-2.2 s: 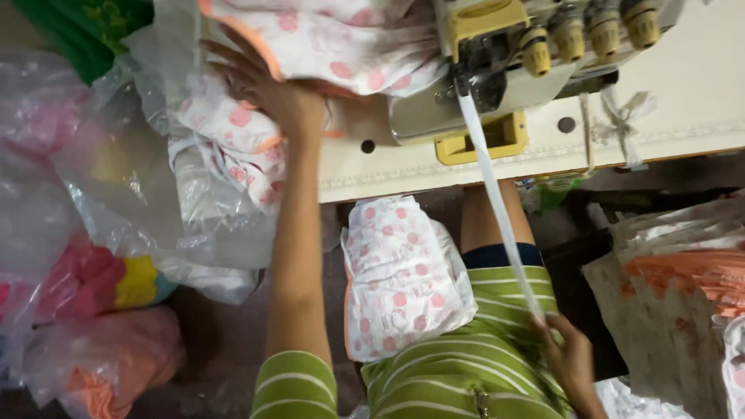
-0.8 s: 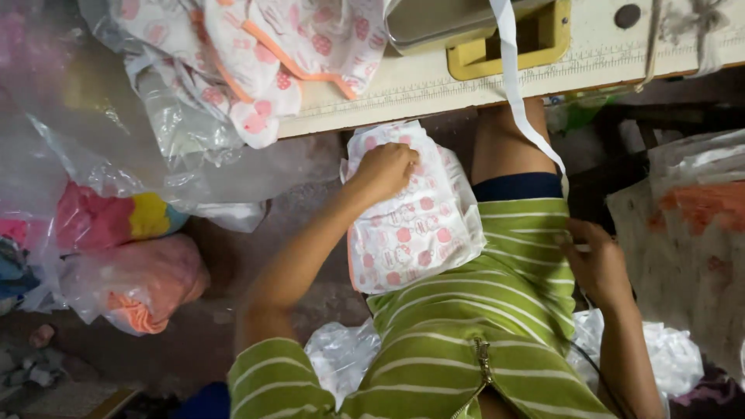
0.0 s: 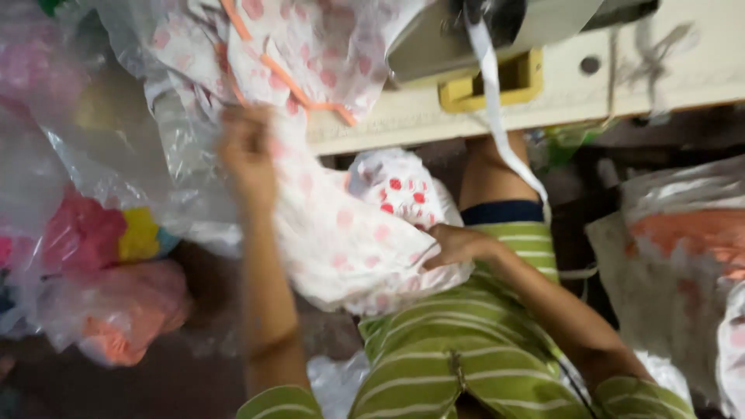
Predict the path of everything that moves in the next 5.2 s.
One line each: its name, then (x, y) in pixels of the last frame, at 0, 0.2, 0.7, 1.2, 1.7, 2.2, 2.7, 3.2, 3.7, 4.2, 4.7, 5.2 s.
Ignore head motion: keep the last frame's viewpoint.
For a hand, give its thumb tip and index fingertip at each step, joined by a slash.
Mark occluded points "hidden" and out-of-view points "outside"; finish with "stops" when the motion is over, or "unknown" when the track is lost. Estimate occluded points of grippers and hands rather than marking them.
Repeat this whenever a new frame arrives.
white elastic strip: (501, 134) (501, 134) (498, 72) (476, 152) (468, 141) (482, 137) (483, 79) (477, 152) (477, 135) (483, 95) (482, 76) (522, 145)
heap of pink-print garments with orange trim: (250, 58) (250, 58) (250, 58) (250, 58) (250, 58) (250, 58) (250, 58) (250, 58) (250, 58) (250, 58) (250, 58) (161, 52)
pink-print fabric piece: (343, 239) (369, 161) (402, 153) (412, 155) (405, 137) (399, 148) (364, 93) (374, 83) (393, 133) (385, 100) (323, 12) (301, 15)
left hand: (279, 126)/(275, 120) (339, 4)/(335, 4) (457, 70)/(464, 48) (456, 72)/(458, 33) (400, 191)/(374, 169) (320, 203)/(313, 203) (260, 91)/(251, 87) (307, 173)/(312, 175) (335, 213)/(331, 216) (276, 145)/(271, 152) (242, 42)/(251, 57) (271, 44)/(253, 26)
right hand: (423, 278)/(423, 257) (422, 266)/(424, 252) (500, 83)/(492, 84) (481, 208)/(466, 208) (468, 207)/(465, 215) (489, 232)/(485, 211) (478, 117)/(478, 99) (490, 252)/(488, 258) (483, 210)/(475, 216) (487, 153)/(480, 147) (482, 130)/(473, 134) (562, 275)/(560, 287)

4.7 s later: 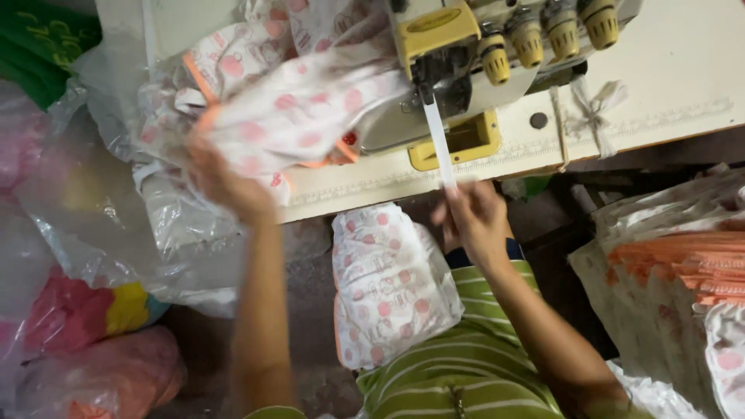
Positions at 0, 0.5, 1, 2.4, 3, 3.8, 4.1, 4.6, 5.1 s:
white elastic strip: (441, 149) (490, 194) (455, 229) (457, 170) (446, 196) (450, 204) (452, 197) (437, 146) (456, 199)
heap of pink-print garments with orange trim: (209, 87) (154, 153) (203, 158) stops
pink-print fabric piece: (297, 111) (279, 108) (337, 87) (337, 87) (337, 87) hidden hidden hidden hidden
pink-print fabric piece: (390, 285) (390, 285) (392, 289) (378, 223) (387, 218) (380, 205) (368, 207) (335, 168) (358, 154)
left hand: (226, 137)/(235, 147) (253, 130)/(236, 116) (375, 226)/(381, 227) (408, 115)/(402, 108) (416, 142)/(420, 121) (312, 283)/(310, 285) (272, 258)/(273, 262) (225, 165)/(222, 158) (305, 246)/(303, 244)
right hand: (450, 192)/(442, 195) (551, 315)/(551, 327) (547, 282)/(547, 264) (463, 203)/(473, 171) (459, 255)/(449, 250) (472, 297)/(462, 293) (471, 275)/(463, 254) (444, 176)/(446, 152) (486, 280)/(486, 274)

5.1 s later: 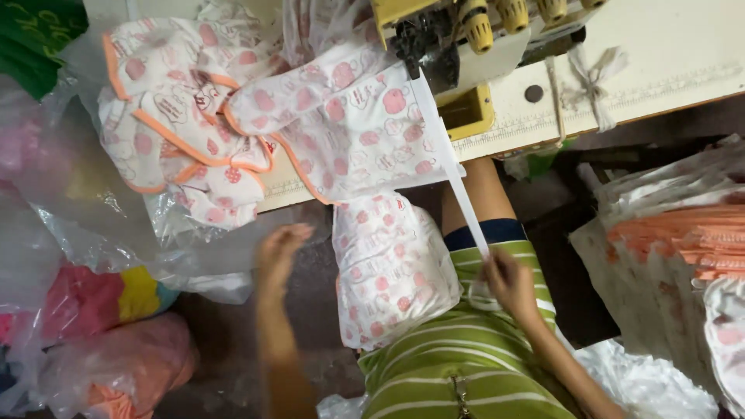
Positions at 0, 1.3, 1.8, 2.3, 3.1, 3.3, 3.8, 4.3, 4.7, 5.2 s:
white elastic strip: (452, 172) (425, 101) (464, 172) (449, 197) (454, 156) (454, 156) (451, 109) (447, 166) (440, 148) (449, 170)
heap of pink-print garments with orange trim: (180, 116) (180, 116) (155, 134) (163, 122) stops
pink-print fabric piece: (349, 128) (306, 114) (261, 43) (297, 65) (297, 65) (297, 65) (297, 65) (297, 65) (297, 65) hidden
pink-print fabric piece: (390, 270) (390, 270) (390, 270) (395, 266) (324, 277) (340, 227) (378, 198) (380, 191) (377, 163) (373, 179)
left hand: (299, 224)/(297, 222) (220, 122)/(220, 120) (275, 73)/(258, 71) (376, 217)/(380, 220) (229, 209)/(219, 201) (256, 109)/(248, 96) (411, 115)/(412, 96) (405, 123)/(407, 100) (360, 220)/(344, 212) (302, 253)/(301, 257)
right hand: (484, 254)/(483, 248) (430, 126)/(426, 121) (511, 270)/(506, 277) (545, 238)/(534, 243) (410, 304)/(410, 293) (406, 305)/(424, 302) (461, 117)/(453, 138) (470, 241)/(460, 238) (452, 228)/(455, 234) (469, 264)/(461, 247)

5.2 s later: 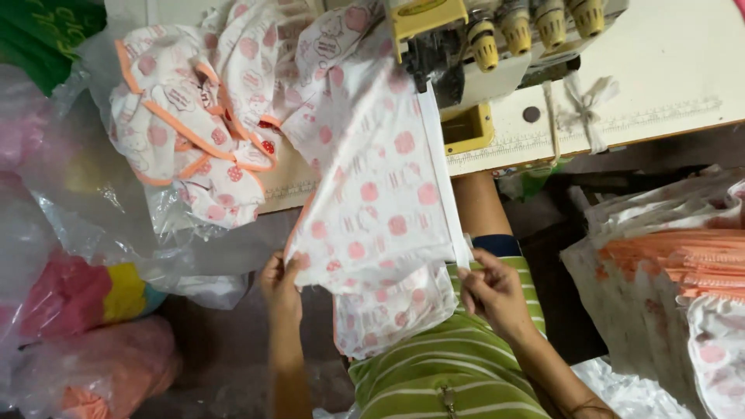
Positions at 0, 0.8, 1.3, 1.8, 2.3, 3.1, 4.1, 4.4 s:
white elastic strip: (446, 180) (437, 144) (437, 144) (442, 170) (432, 119) (452, 169) (499, 162) (433, 202)
heap of pink-print garments with orange trim: (192, 116) (192, 116) (192, 116) (192, 116) (192, 116) (155, 125) (208, 133) (208, 133)
pink-print fabric piece: (372, 186) (339, 125) (359, 138) (369, 178) (331, 133) (298, 92) stops
left hand: (299, 255)/(297, 260) (198, 141)/(192, 130) (356, 213)/(348, 215) (305, 241)/(301, 245) (263, 150)/(260, 157) (248, 123)/(184, 108) (135, 219)/(86, 226) (282, 230)/(285, 233)
right hand: (462, 272)/(455, 255) (450, 212)/(449, 212) (442, 191)/(440, 194) (459, 243)/(452, 234) (435, 150)/(437, 140) (484, 229)/(480, 230) (537, 257)/(544, 268) (531, 268)/(526, 287)

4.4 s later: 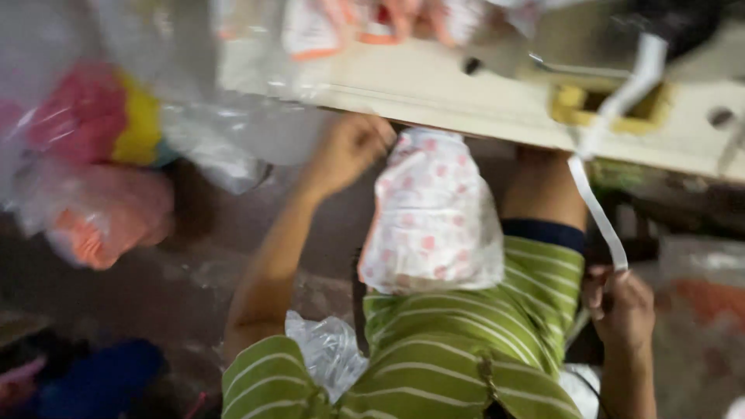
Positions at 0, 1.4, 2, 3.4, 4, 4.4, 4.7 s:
white elastic strip: (582, 169) (657, 157) (657, 157) (573, 126) (625, 150) (687, 92) (672, 102)
pink-print fabric piece: (431, 215) (441, 228) (453, 175) (498, 112) (492, 123) (508, 71) (519, 34)
left hand: (382, 134)/(383, 137) (456, 146)/(460, 142) outside (449, 152)/(422, 132) (365, 153)/(358, 161) (372, 35)/(367, 46) outside
right hand: (618, 274)/(599, 289) (473, 222)/(473, 211) (465, 266)/(491, 275) (526, 215)/(526, 206) (560, 245)/(559, 225) (613, 145)/(620, 121) (596, 167)/(596, 162)

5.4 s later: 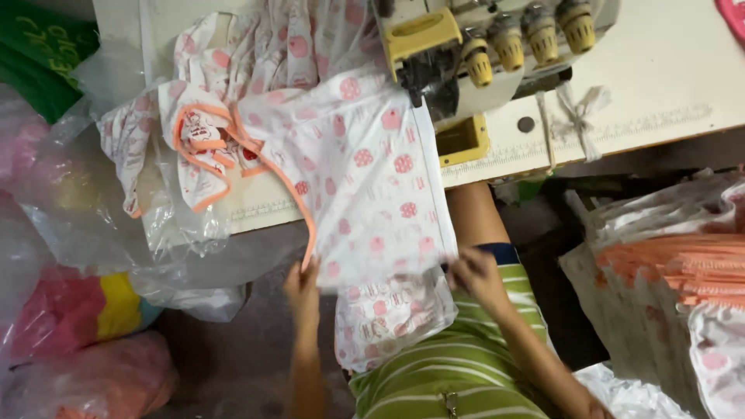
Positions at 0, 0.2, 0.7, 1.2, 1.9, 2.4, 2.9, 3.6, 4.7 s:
white elastic strip: (436, 180) (437, 186) (430, 138) (435, 164) (450, 211) (436, 176) (436, 176) (440, 121) (435, 189)
pink-print fabric piece: (367, 186) (365, 194) (340, 154) (323, 105) (288, 154) (288, 154) (288, 154) (288, 154) hidden
pink-print fabric piece: (390, 320) (390, 320) (390, 320) (390, 320) (372, 284) (389, 284) (304, 282) (353, 232) (370, 191)
left hand: (315, 259)/(315, 272) (294, 257)/(296, 264) (249, 178)/(251, 187) (287, 96)/(257, 82) (352, 227)/(355, 227) (377, 209)/(377, 202) (237, 191)/(238, 188) (404, 146)/(409, 129) (316, 263)/(312, 278)
right hand: (450, 255)/(446, 258) (454, 264)/(445, 260) (436, 173)/(433, 165) (452, 228)/(446, 227) (535, 241)/(519, 245) (526, 276)/(526, 261) (396, 321)/(401, 306) (465, 125)/(458, 154) (455, 277)/(448, 272)

